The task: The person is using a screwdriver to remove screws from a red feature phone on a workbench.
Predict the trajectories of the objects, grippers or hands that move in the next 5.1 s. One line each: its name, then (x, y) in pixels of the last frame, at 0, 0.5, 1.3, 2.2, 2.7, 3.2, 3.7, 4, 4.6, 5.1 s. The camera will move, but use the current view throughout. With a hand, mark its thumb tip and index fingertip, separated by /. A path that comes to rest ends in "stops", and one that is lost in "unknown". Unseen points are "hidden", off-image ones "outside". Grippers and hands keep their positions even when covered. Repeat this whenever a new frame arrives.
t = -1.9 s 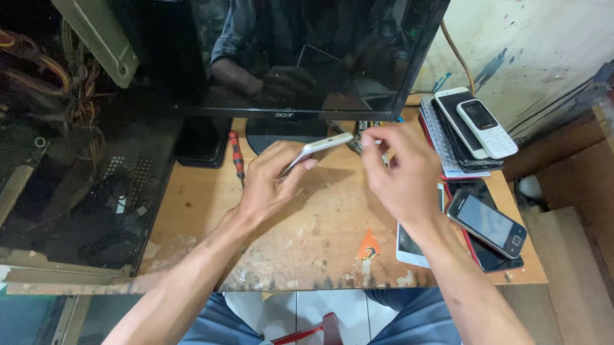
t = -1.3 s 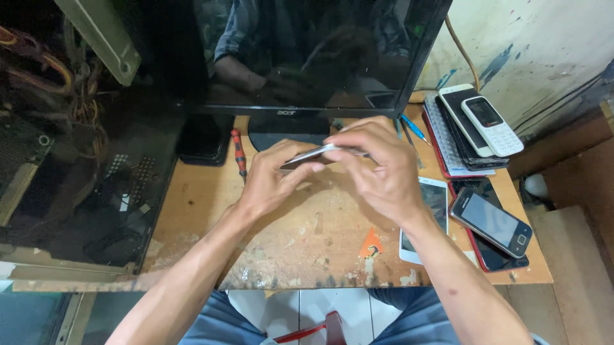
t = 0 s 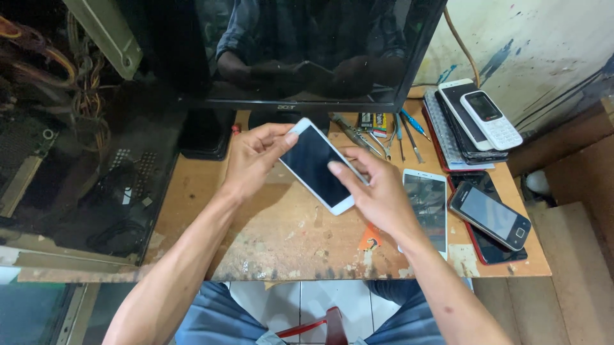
white smartphone: (319, 166) (314, 168) (308, 169) (310, 166) (307, 178) (317, 164) (313, 169) (309, 170) stops
left hand: (298, 137)/(299, 127) (298, 134)/(303, 130) (305, 146)/(311, 130) (310, 154)/(317, 141) (306, 145)/(311, 146) (320, 159)/(321, 159) (302, 142)/(307, 131) (302, 148)/(308, 139) (301, 147)/(308, 138) (299, 144)/(305, 131)
right hand: (337, 168)/(329, 158) (327, 173)/(321, 164) (301, 198)/(300, 169) (321, 171)/(321, 168) (324, 150)/(327, 146) (343, 133)/(342, 130) (321, 152)/(319, 139) (316, 155)/(311, 147) (327, 156)/(329, 149) (328, 156)/(328, 146)

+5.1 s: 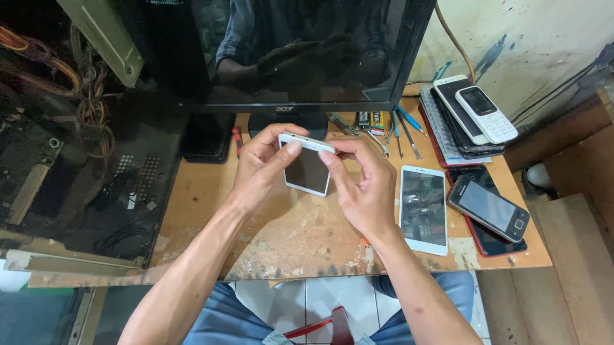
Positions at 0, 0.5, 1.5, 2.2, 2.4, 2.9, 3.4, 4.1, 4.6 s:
white smartphone: (307, 165) (302, 162) (298, 158) (283, 146) (285, 148) (290, 155) (295, 162) (318, 144) (318, 164)
left hand: (298, 144)/(304, 131) (293, 135)/(297, 122) (273, 128)/(289, 114) (283, 132)/(294, 119) (282, 133)/(298, 128) (275, 126)/(312, 141) (282, 130)/(322, 158) (297, 135)/(307, 129) (289, 131)/(313, 147)
right hand: (327, 155)/(326, 145) (314, 165)/(317, 147) (309, 178)/(310, 176) (311, 185)/(328, 188) (305, 186)/(319, 186) (296, 194)/(317, 191) (307, 188)/(318, 194) (330, 176)/(332, 185) (332, 178)/(329, 176)

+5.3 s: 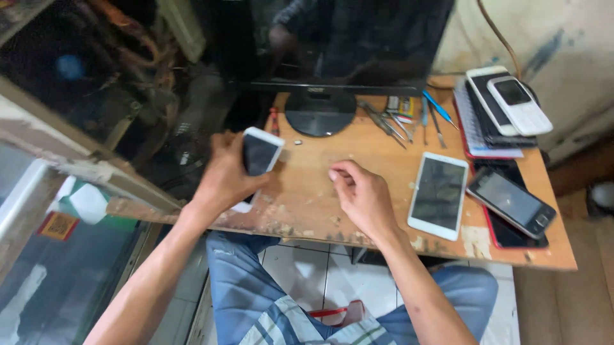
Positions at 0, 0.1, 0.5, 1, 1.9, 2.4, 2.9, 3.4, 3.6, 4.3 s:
white smartphone: (257, 161) (255, 161) (247, 161) (250, 164) (241, 171) stops
red smartphone with cracked screen and sticker: (508, 218) (508, 218) (508, 218) (508, 218) (508, 218) (497, 195) (512, 206) (477, 185) (423, 167) (376, 157)
small red feature phone with black front: (510, 202) (510, 202) (510, 202) (510, 202) (529, 193) (463, 186) stops
left hand: (276, 182)/(249, 137) (278, 179)/(247, 142) (262, 175)/(235, 145) (266, 175)/(246, 134) (375, 155)/(381, 152) (371, 160)/(375, 158) (369, 159)/(375, 157) (408, 183)/(418, 161) (429, 196)/(426, 137) (375, 172)/(389, 129)
right hand: (334, 177)/(331, 170) (337, 175)/(334, 169) (366, 179)/(362, 171) (431, 213)/(464, 203) (504, 185)/(532, 178) (501, 182)/(526, 176) (508, 204)/(523, 201) (493, 199)/(497, 192) (432, 177)/(433, 174) (369, 181)/(385, 143)

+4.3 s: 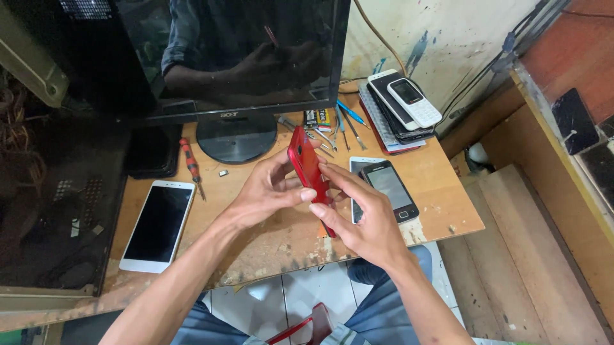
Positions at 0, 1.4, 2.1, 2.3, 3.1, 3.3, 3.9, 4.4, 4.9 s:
red smartphone with cracked screen and sticker: (311, 177) (342, 177) (360, 184) (359, 192) (358, 192) (364, 194) (322, 193) (298, 179) (291, 170)
left hand: (316, 197)/(318, 149) (309, 152)/(313, 163) (327, 157)/(331, 168) (323, 159)/(326, 169) (310, 155)/(330, 159) (317, 156)/(337, 154) (323, 158)/(321, 141) (300, 169)/(286, 126) (298, 179)/(282, 127)
right hand: (313, 210)/(319, 166) (396, 194)/(420, 167) (376, 212)/(398, 173) (400, 187)/(391, 174) (356, 206)/(349, 188) (363, 205)/(354, 187) (330, 201)/(323, 181) (296, 201)/(297, 160) (290, 208)/(293, 167)

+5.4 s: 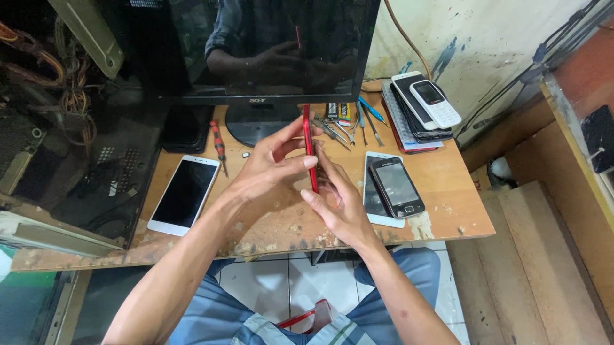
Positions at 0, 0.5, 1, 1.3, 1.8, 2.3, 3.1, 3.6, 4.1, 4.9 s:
red smartphone with cracked screen and sticker: (310, 149) (309, 155) (351, 182) (380, 178) (366, 207) (389, 170) stops
small red feature phone with black front: (396, 187) (398, 182) (436, 180) (422, 177) (384, 158) (349, 150) (339, 165) (349, 166) (370, 173) (340, 159)
left hand: (316, 164)/(308, 113) (294, 135)/(313, 132) (368, 164)/(350, 170) (383, 159)/(374, 156) (365, 181)/(354, 154) (323, 140)/(343, 122) (339, 160)/(343, 137) (352, 157)/(350, 135) (349, 144)/(345, 145) (330, 158)/(333, 159)
right hand: (301, 193)/(318, 146) (379, 197)/(416, 163) (439, 199)/(428, 167) (410, 203)/(414, 163) (365, 193)/(393, 144) (335, 186)/(358, 139) (337, 191)/(348, 149) (343, 192)/(349, 152) (394, 184)/(349, 172) (323, 178)/(356, 139)

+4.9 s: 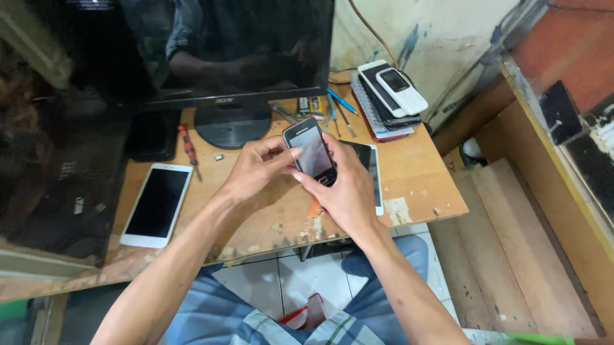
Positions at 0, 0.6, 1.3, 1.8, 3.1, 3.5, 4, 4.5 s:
red smartphone with cracked screen and sticker: (361, 163) (361, 163) (361, 163) (361, 163) (361, 163) (337, 170) (346, 157) (350, 164)
small red feature phone with black front: (311, 153) (266, 156) (265, 149) (257, 146) (269, 153) (261, 149) (261, 149) (255, 139)
left hand: (302, 154)/(305, 154) (272, 142)/(274, 120) (270, 136)/(266, 114) (257, 123)/(268, 115) (272, 141)/(271, 122) (266, 134)/(268, 117) (259, 129)/(270, 116) (255, 127)/(253, 108)
right hand: (296, 174)/(325, 133) (279, 147)/(282, 123) (274, 144)/(263, 110) (267, 174)/(251, 121) (99, 240)/(111, 216) (302, 210)/(315, 166) (312, 186)/(304, 152) (263, 155)/(250, 100)

